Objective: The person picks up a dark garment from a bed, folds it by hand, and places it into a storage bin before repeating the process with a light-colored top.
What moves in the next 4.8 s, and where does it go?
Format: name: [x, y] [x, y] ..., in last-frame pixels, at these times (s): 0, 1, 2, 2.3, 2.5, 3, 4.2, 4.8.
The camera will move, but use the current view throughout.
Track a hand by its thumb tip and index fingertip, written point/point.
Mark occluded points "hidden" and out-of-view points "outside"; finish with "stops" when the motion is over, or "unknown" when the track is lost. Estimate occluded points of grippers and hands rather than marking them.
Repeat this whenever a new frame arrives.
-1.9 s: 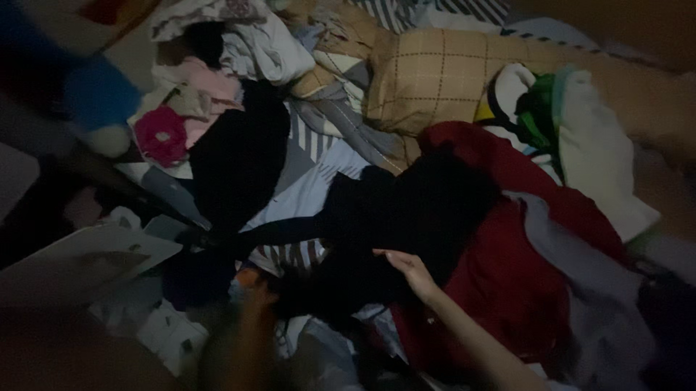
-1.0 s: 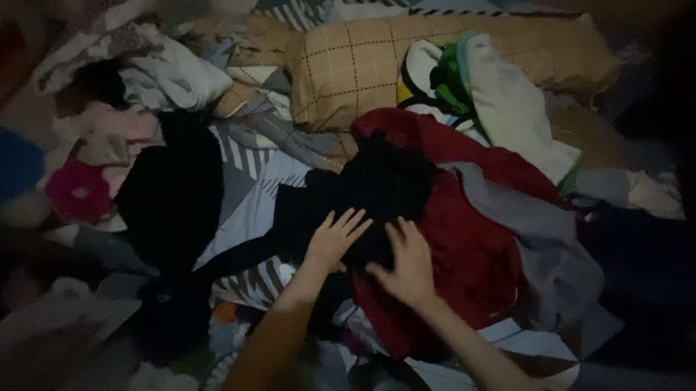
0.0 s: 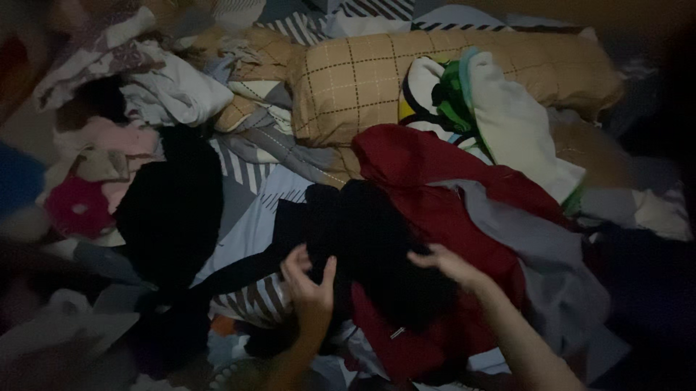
black garment: [389, 255] [365, 264] outside outside outside outside hidden hidden
left hand: [333, 259]/[303, 247] [333, 254]/[329, 266] outside outside outside outside unknown
right hand: [410, 256]/[421, 252] [385, 229]/[388, 249] outside outside outside outside unknown

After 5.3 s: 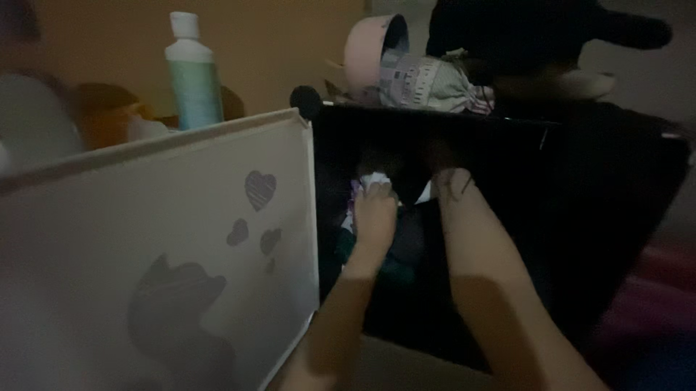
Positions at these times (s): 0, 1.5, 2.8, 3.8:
left hand: [388, 206]/[391, 201] outside/[401, 360] unknown
right hand: [416, 144]/[423, 144] outside unknown

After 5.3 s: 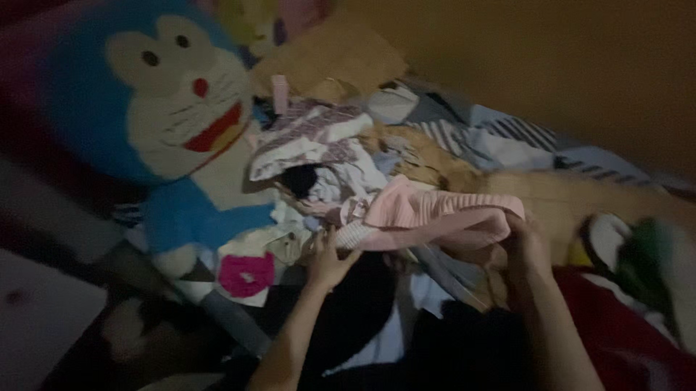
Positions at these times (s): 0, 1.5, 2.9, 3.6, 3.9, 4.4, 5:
pink sweater with white collar: [435, 217] [678, 359] [659, 250] [488, 332] [468, 335] [447, 329] [473, 345]
left hand: [363, 252]/[334, 221] [645, 326]/[648, 295] [527, 107]/[535, 101] [379, 261]/[377, 252] [425, 348]/[421, 330] outside outside
right hand: [506, 213]/[491, 208] outside outside outside outside [540, 329]/[546, 305] [572, 322]/[561, 315]

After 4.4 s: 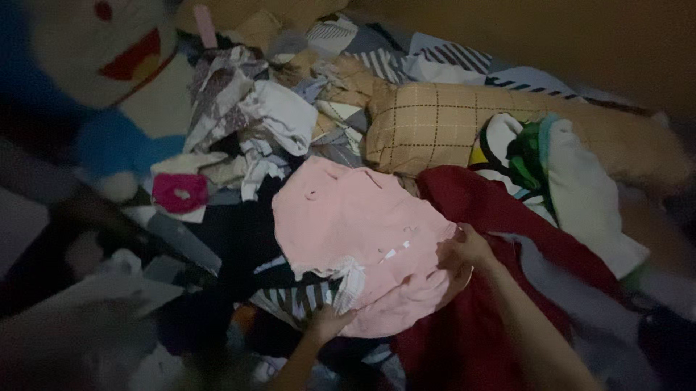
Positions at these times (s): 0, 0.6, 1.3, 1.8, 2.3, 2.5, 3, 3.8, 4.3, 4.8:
pink sweater with white collar: [364, 244] [377, 250] [363, 260] [394, 185] [395, 210] [396, 243] [413, 242] [394, 242] stops
left hand: [355, 313]/[331, 313] [334, 312]/[332, 310] [303, 298]/[309, 298] [241, 148]/[230, 123] [283, 134]/[269, 142] [339, 190]/[324, 190] [381, 169]/[359, 145] [324, 243]/[311, 240] [327, 265]/[320, 259] [315, 248]/[306, 238]
right hand: [448, 242]/[459, 223] [463, 228]/[461, 225] [439, 232]/[434, 234] [532, 117]/[529, 111] [503, 147]/[500, 159] [478, 198]/[478, 203] [505, 214]/[507, 220] [458, 292]/[456, 300] [474, 287]/[466, 291] [466, 286]/[460, 290]

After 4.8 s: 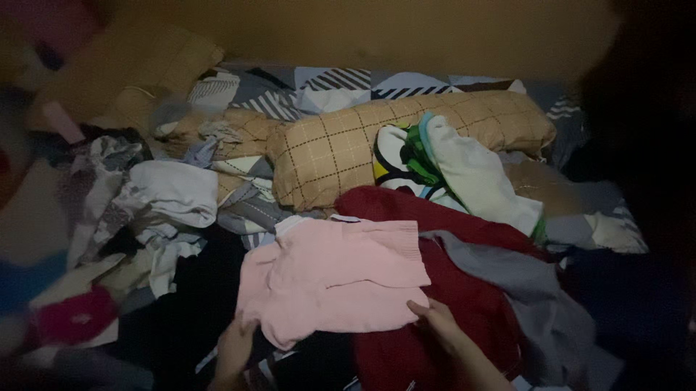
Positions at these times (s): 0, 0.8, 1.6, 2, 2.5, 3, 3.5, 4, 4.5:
pink sweater with white collar: [335, 278] [335, 264] [337, 270] [344, 273] [345, 276] [343, 270] [345, 269] [338, 270] [342, 277]
left hand: [255, 319]/[243, 310] [275, 288]/[254, 293] [236, 355]/[211, 359] [217, 385]/[196, 388] [258, 290]/[232, 276] [316, 324]/[303, 291] [282, 288]/[281, 283] [289, 315]/[271, 315] [310, 300]/[292, 290]
right hand: [408, 300]/[407, 303] [420, 260]/[423, 266] [424, 265]/[424, 269] [423, 284]/[428, 285] [367, 287]/[369, 282] [373, 336]/[365, 295] [386, 312]/[376, 303] [377, 313]/[377, 313] [296, 330]/[297, 318]

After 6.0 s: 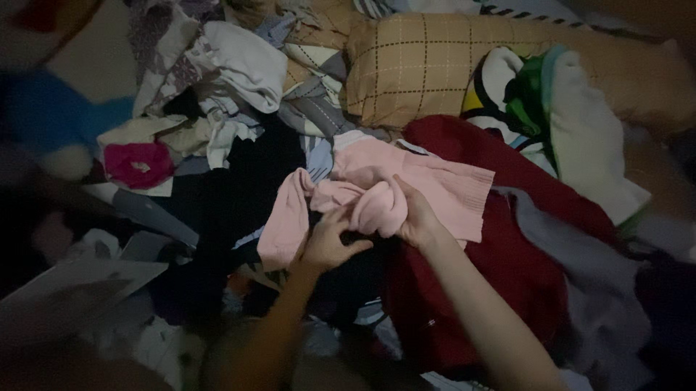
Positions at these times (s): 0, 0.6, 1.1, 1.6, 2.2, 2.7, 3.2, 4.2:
pink sweater with white collar: [391, 195] [391, 197] [390, 186] [391, 187] [379, 186] [388, 184] [394, 188] [388, 190]
left hand: [364, 237]/[361, 215] [330, 149]/[338, 161] [349, 175]/[338, 165] [339, 194]/[316, 201] [344, 166]/[333, 179] [313, 180]/[305, 170] [363, 177]/[354, 162] [284, 190]/[293, 174]
right hand: [396, 173]/[372, 176] [395, 199]/[374, 213] [425, 218]/[421, 219] [441, 230]/[448, 222] [393, 152]/[389, 160] [500, 143]/[478, 139] [523, 146]/[517, 160] [426, 249]/[431, 233]

